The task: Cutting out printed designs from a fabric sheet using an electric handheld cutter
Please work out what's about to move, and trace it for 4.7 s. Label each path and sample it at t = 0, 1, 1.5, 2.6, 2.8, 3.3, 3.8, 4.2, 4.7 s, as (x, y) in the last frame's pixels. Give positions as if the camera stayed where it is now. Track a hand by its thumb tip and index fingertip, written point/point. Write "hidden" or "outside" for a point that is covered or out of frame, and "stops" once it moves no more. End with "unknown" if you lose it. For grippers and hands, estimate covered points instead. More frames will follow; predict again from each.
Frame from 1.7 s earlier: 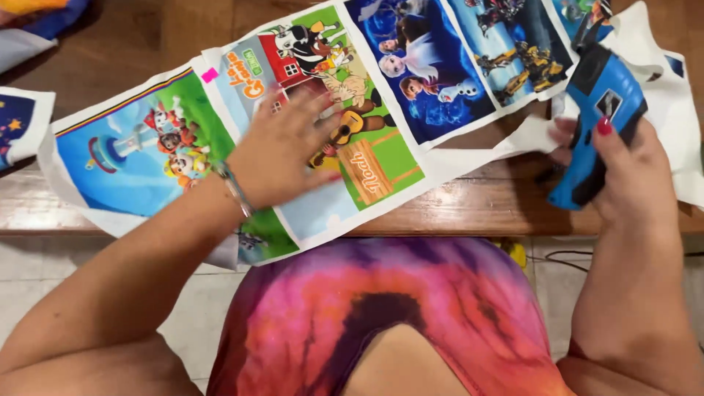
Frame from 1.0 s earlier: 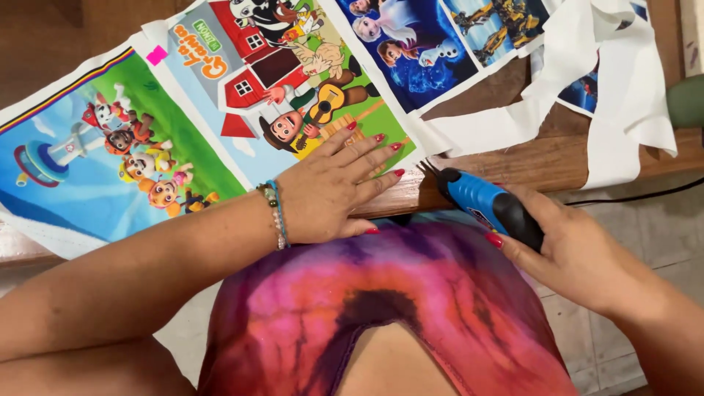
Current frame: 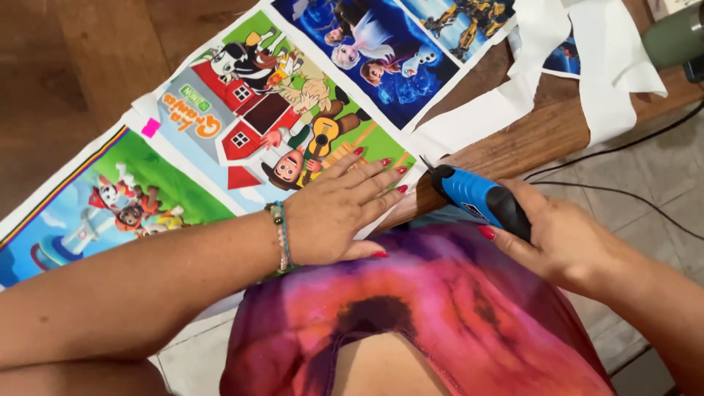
blue electric fabric cutter: (480, 200) (484, 195) (481, 195) (476, 191) (480, 191) (477, 190) (477, 187) stops
left hand: (383, 254)/(400, 194) (372, 254)/(400, 194) (372, 255)/(400, 194) (367, 257)/(400, 197) stops
right hand: (490, 235)/(498, 187) (499, 232)/(504, 184) (495, 232)/(500, 182) (488, 227)/(494, 186) (491, 227)/(496, 185) (489, 225)/(499, 185) (490, 223)/(501, 186) (492, 223)/(502, 187) (487, 218)/(494, 176)

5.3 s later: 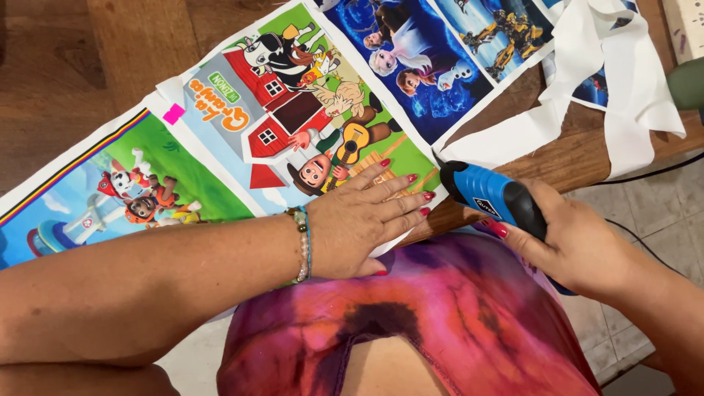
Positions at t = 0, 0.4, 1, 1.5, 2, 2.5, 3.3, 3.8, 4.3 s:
blue electric fabric cutter: (494, 199) (486, 189) (471, 169) (460, 150) (449, 128) (432, 104) (399, 67) (375, 43) (347, 30)
left hand: (383, 273)/(422, 214) (382, 275)/(422, 215) (381, 273)/(422, 215) (381, 272)/(422, 213) (382, 270)/(424, 212) (383, 266)/(425, 211) (383, 264)/(427, 211) (383, 264)/(426, 211) (352, 285)/(409, 248)
right hand: (505, 234)/(518, 205) (491, 217)/(498, 189) (476, 196)/(483, 166) (463, 177)/(472, 153) (454, 154)/(464, 136) (430, 123)/(447, 108) (397, 78)/(414, 71) (370, 54)/(389, 46) (340, 40)/(357, 31)

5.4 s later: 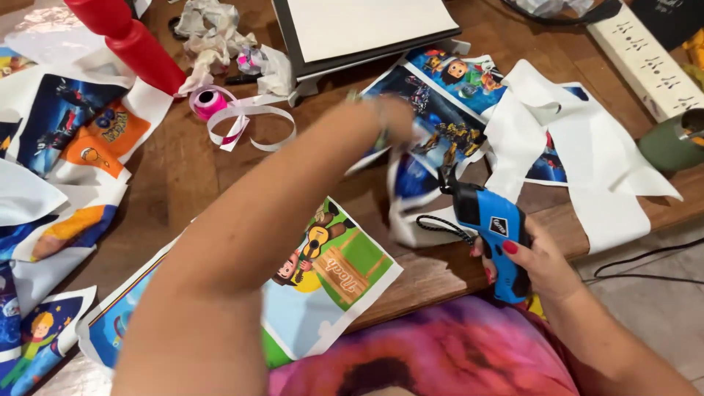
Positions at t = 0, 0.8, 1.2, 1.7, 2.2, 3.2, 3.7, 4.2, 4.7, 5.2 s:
blue electric fabric cutter: (493, 228) (496, 220) (508, 213) (504, 211) (499, 211) (448, 196) (341, 153) (302, 126) (276, 130) (275, 134)
farm and Paw Patrol printed fabric: (280, 297) (269, 265) (316, 226) (322, 218) (317, 224) (311, 222) (314, 214) (311, 218) (305, 220) (286, 217)
Frozen and Transformers printed fabric: (435, 116) (473, 65) stops
small pink sticker: (233, 186) (233, 186) (233, 186) (233, 186) (233, 186) hidden hidden (270, 167) (266, 168) (241, 167)
left hand: (425, 139)/(403, 133) (321, 285)/(329, 234) (369, 214)/(372, 171) (370, 192)/(363, 155) (315, 223)/(315, 191) (276, 170)/(255, 157) (270, 161)/(267, 158) (265, 164)/(263, 159) (264, 169)/(265, 164) (229, 174)/(231, 164)
right hand: (505, 244)/(487, 213) (504, 238)/(485, 215) (515, 229)/(496, 207) (509, 228)/(491, 198) (507, 228)/(490, 198) (454, 207)/(443, 188) (345, 155)/(339, 151) (305, 124)/(298, 128) (278, 131)/(275, 127) (275, 135)/(274, 130)

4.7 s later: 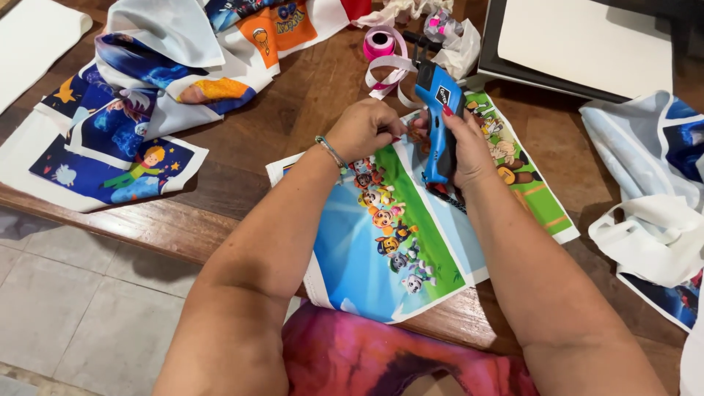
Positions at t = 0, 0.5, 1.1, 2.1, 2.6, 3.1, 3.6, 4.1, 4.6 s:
blue electric fabric cutter: (440, 112) (437, 115) (444, 116) (443, 108) (440, 118) (441, 120) (525, 123) outside (622, 389)
farm and Paw Patrol printed fabric: (425, 211) (429, 204) (430, 199) (430, 199) (430, 199) (430, 199) (428, 217) (436, 200) (476, 189)
small pink sticker: (396, 137) (382, 125) (348, 103) hidden hidden hidden hidden hidden hidden
left hand: (397, 138)/(402, 135) (373, 127)/(381, 119) (344, 105)/(352, 90) (473, 248)/(482, 214) unknown
right hand: (443, 115)/(439, 108) (438, 117)/(436, 110) (444, 118)/(436, 106) (445, 121)/(450, 110) (442, 118)/(442, 114) (441, 120)/(438, 112) (534, 107)/(527, 100) outside outside/(617, 365)

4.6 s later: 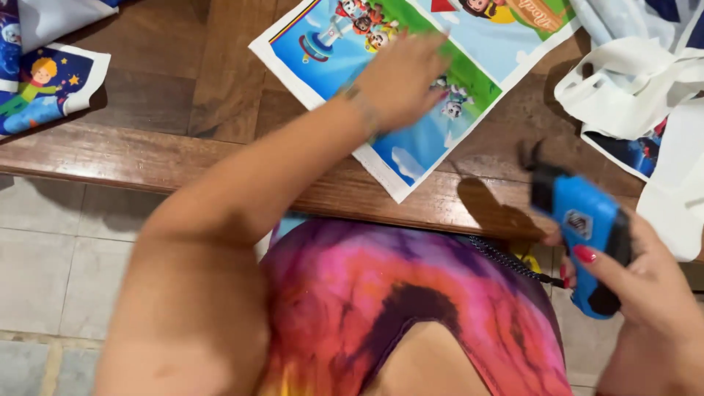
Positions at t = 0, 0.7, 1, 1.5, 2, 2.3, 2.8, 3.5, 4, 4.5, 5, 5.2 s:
blue electric fabric cutter: (583, 229) (485, 238) (492, 237) (491, 235) (483, 227) (485, 227) (486, 229) (478, 222) stops
farm and Paw Patrol printed fabric: (435, 49) (414, 83) (408, 81) (403, 76) (389, 68) (389, 68) (389, 68) (409, 74) stops
left hand: (446, 96)/(446, 71) (383, 236)/(389, 200) (380, 240)/(390, 200) (379, 240)/(389, 200) (366, 305)/(394, 283) (321, 385)/(379, 390) (352, 76)/(338, 86) (395, 234)/(395, 198) (393, 234)/(396, 197) stops
right hand: (583, 252)/(580, 210) (493, 267)/(494, 230) (503, 269)/(505, 223) (500, 271)/(502, 225) (495, 259)/(497, 220) (500, 261)/(503, 216) (494, 263)/(496, 224) (487, 253)/(491, 218) (483, 256)/(493, 220) (479, 255)/(488, 217) (481, 253)/(492, 221) (484, 253)/(491, 214)

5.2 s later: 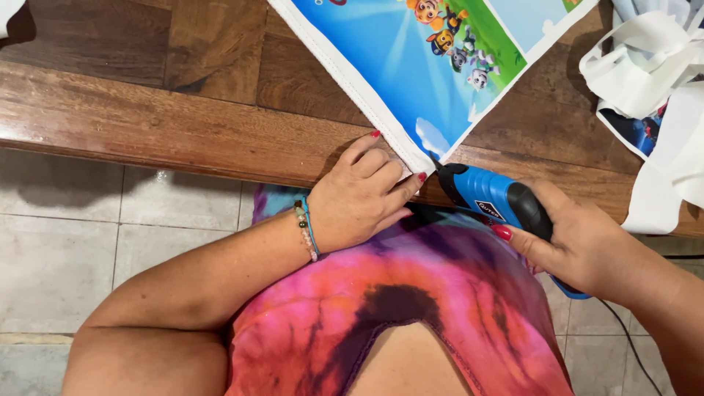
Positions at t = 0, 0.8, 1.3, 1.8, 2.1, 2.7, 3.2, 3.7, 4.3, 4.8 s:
blue electric fabric cutter: (496, 202) (494, 201) (494, 197) (490, 192) (485, 184) (471, 172) (463, 161) (450, 142) (428, 112) (406, 85)
farm and Paw Patrol printed fabric: (456, 38) (451, 37) (449, 35) (448, 33) (446, 29) (438, 8) outside outside outside outside
left hand: (411, 213)/(422, 179) (410, 214)/(420, 178) (411, 212)/(419, 178) (409, 211)/(416, 181) (409, 209)/(420, 179) (401, 190)/(418, 177) (403, 192)/(418, 177) (402, 192)/(414, 178) (402, 191)/(407, 182) (402, 191)/(408, 183)
right hand: (509, 237)/(510, 196) (508, 236)/(514, 197) (504, 233)/(510, 185) (499, 227)/(504, 173) (493, 217)/(497, 172) (477, 203)/(482, 164) (468, 191)/(477, 158) (451, 169)/(463, 154) (429, 137)/(444, 123) (407, 109)/(423, 98)

